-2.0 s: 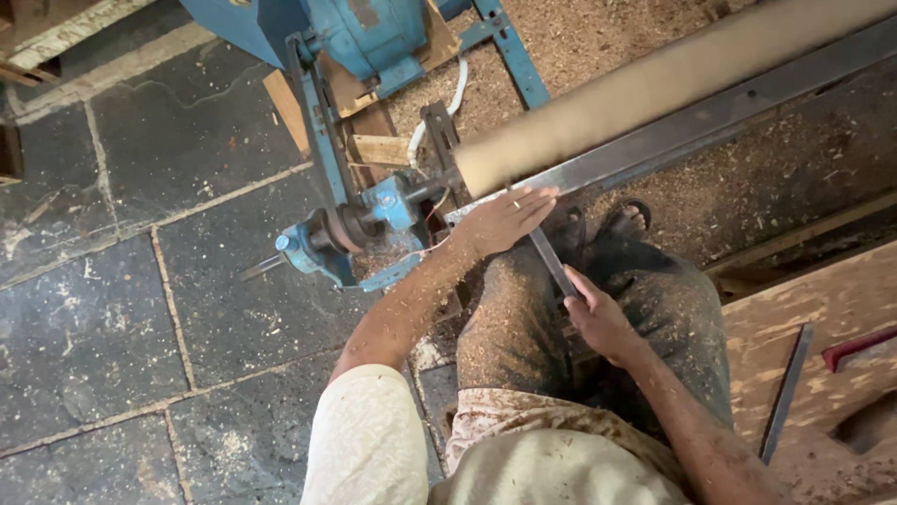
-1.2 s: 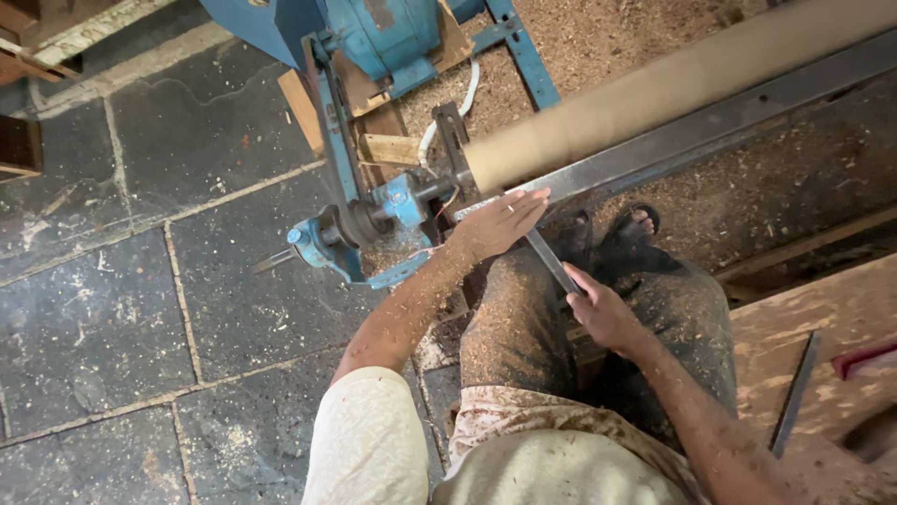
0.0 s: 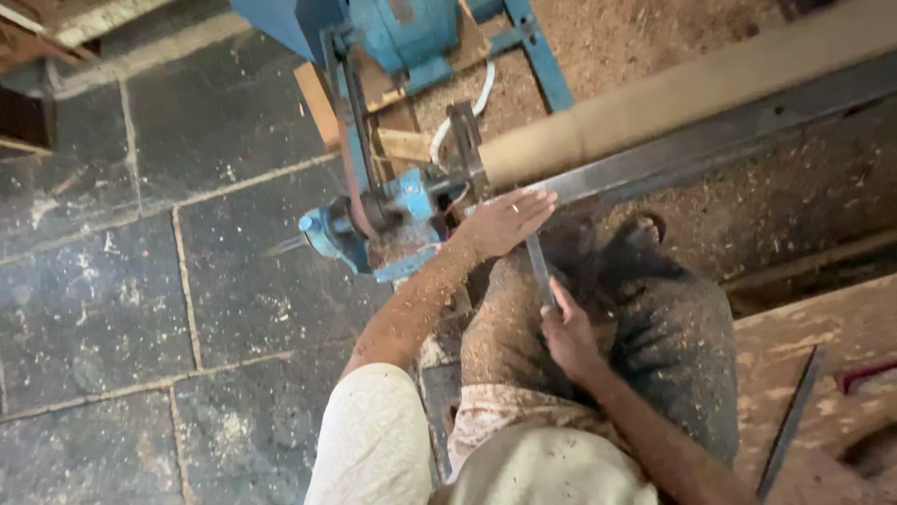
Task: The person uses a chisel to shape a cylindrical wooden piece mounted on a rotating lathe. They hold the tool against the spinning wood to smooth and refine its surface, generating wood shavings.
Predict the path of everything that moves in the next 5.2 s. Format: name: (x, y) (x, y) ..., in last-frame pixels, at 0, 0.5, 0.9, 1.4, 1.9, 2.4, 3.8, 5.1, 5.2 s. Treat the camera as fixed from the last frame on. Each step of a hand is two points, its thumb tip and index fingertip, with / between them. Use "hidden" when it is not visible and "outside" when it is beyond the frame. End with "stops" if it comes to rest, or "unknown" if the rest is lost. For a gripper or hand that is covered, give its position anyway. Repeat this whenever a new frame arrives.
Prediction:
flat steel turning chisel: (538, 264) (550, 255) (558, 244) (535, 264) (547, 261) (558, 248) (561, 256) stops
left hand: (523, 227)/(549, 202) (523, 227)/(546, 199) (520, 220)/(538, 189) (522, 226)/(550, 199) (525, 225)/(545, 197) (522, 222)/(538, 190) (538, 220)/(564, 194) stops
right hand: (545, 312)/(550, 281) (567, 300)/(567, 268) (582, 280)/(572, 248) (537, 310)/(546, 278) (555, 303)/(557, 270) (581, 283)/(574, 253) (569, 295)/(574, 263) (554, 303)/(561, 273) (560, 302)/(564, 273)

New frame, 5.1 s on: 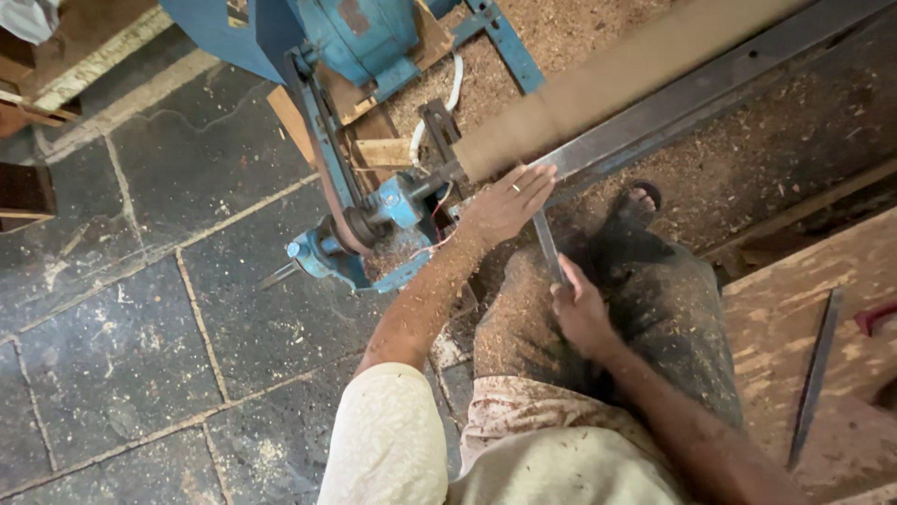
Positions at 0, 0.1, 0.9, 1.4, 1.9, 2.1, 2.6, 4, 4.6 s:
flat steel turning chisel: (548, 245) (551, 245) (547, 242) (566, 236) (574, 233) (580, 226) (565, 234) (572, 236) (585, 233)
left hand: (527, 210)/(549, 179) (528, 210)/(548, 178) (527, 209)/(547, 177) (545, 200)/(567, 170) (546, 199)/(562, 166) (545, 198)/(558, 165) (545, 200)/(564, 166) (552, 208)/(580, 177) (560, 204)/(580, 174)
right hand: (555, 290)/(558, 259) (561, 289)/(561, 258) (553, 286)/(559, 257) (573, 282)/(575, 251) (590, 276)/(586, 245) (606, 267)/(598, 240) (574, 283)/(575, 254) (573, 280)/(580, 250) (592, 274)/(594, 241)

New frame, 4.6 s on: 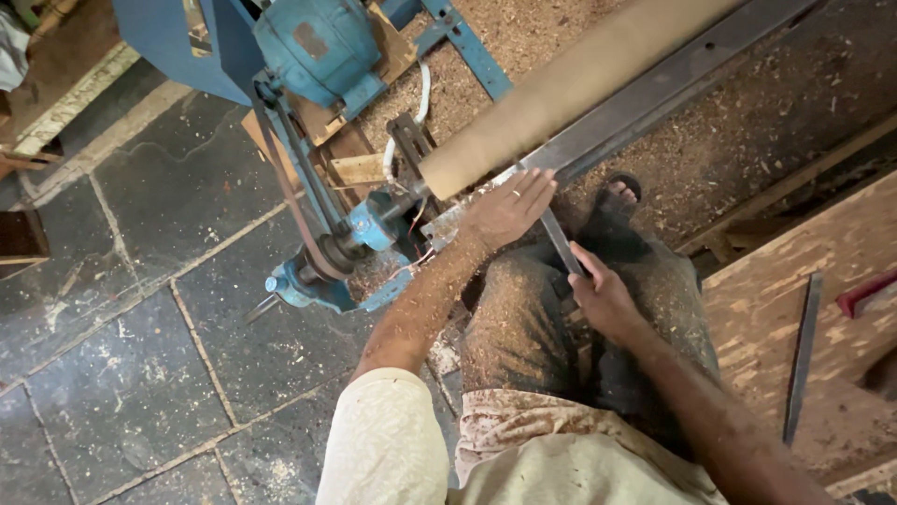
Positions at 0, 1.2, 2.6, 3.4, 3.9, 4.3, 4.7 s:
right hand: (570, 280)/(570, 246) (552, 284)/(557, 253) (551, 281)/(556, 252) (551, 282)/(559, 251) (553, 278)/(560, 248) (563, 276)/(565, 245) (584, 268)/(579, 237)

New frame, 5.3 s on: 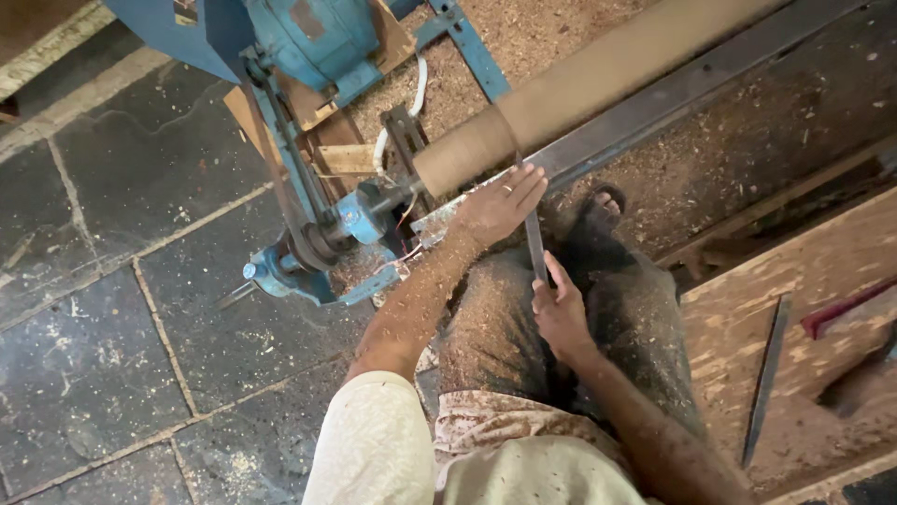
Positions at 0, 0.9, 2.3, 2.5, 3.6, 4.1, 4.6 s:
flat steel turning chisel: (534, 240) (547, 237) (556, 261) (550, 237) (556, 224) (541, 230) (536, 234)
left hand: (523, 207)/(540, 178) (522, 208)/(541, 179) (523, 254)/(543, 215) (523, 214)/(548, 183) (519, 211)/(531, 180) stops
right hand: (534, 283)/(545, 254) (551, 278)/(555, 247) (566, 295)/(561, 286) (561, 277)/(561, 250) (582, 259)/(573, 232) (551, 270)/(550, 243) (540, 273)/(545, 246)

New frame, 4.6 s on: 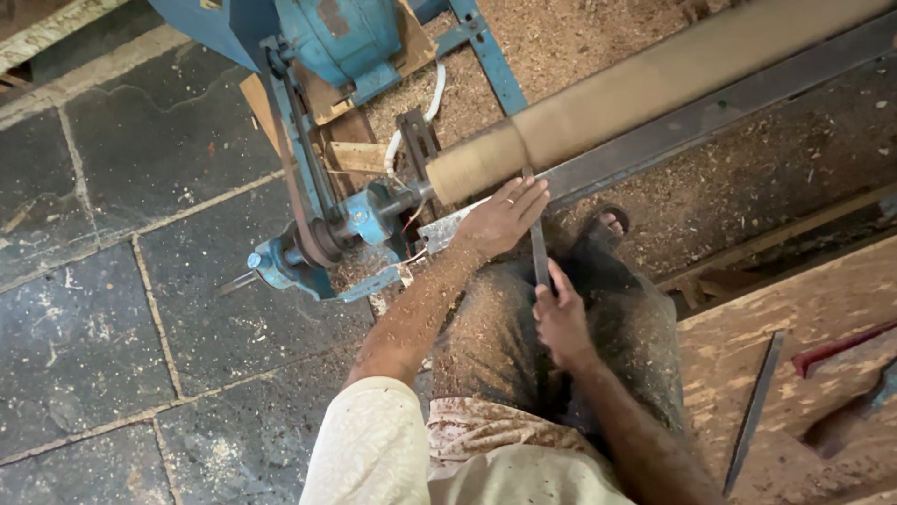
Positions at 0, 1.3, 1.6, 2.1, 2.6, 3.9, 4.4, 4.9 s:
flat steel turning chisel: (538, 250) (529, 256) (547, 244) (534, 253) (532, 250) (523, 255) (531, 248) (511, 262)
left hand: (522, 223)/(542, 191) (508, 231)/(525, 200) (507, 228)/(519, 197) (507, 231)/(523, 199) (509, 228)/(525, 196) (504, 225)/(519, 194) (490, 231)/(500, 199) (491, 233)/(506, 200)
right hand: (538, 288)/(545, 262) (538, 296)/(539, 267) (573, 281)/(566, 253) (547, 294)/(546, 267) (541, 291)/(543, 263) (522, 293)/(531, 265) (554, 285)/(548, 255) (516, 297)/(522, 269)

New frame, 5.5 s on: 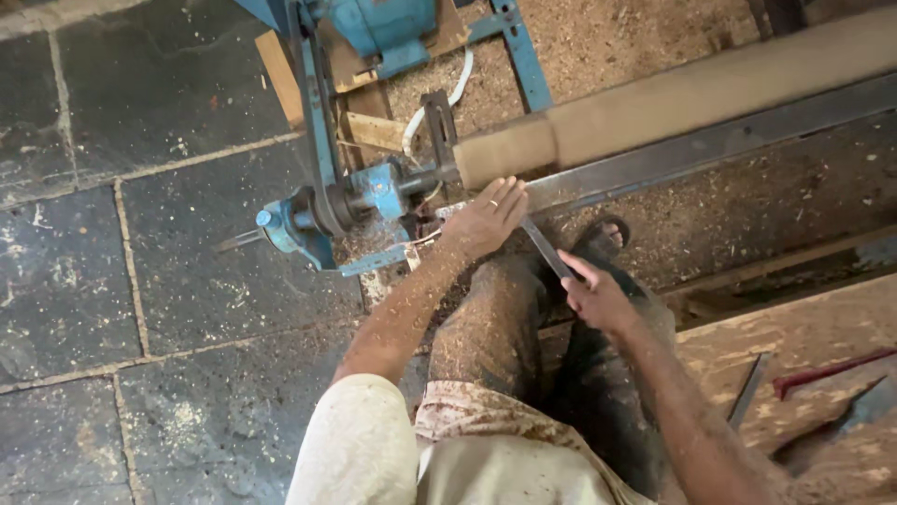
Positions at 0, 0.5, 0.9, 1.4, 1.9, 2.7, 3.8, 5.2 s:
flat steel turning chisel: (544, 247) (529, 254) (529, 254) (548, 250) (534, 253) (531, 254) (525, 261) (521, 264)
left hand: (508, 225)/(522, 193) (509, 224)/(530, 191) (512, 224)/(532, 192) (520, 221)/(531, 189) (524, 221)/(546, 190) (499, 230)/(512, 200) stops
right hand: (563, 287)/(559, 259) (529, 295)/(535, 269) (529, 295)/(536, 268) (563, 288)/(560, 263) (530, 290)/(537, 267) (549, 291)/(547, 261) (535, 299)/(535, 269) (528, 299)/(533, 271)

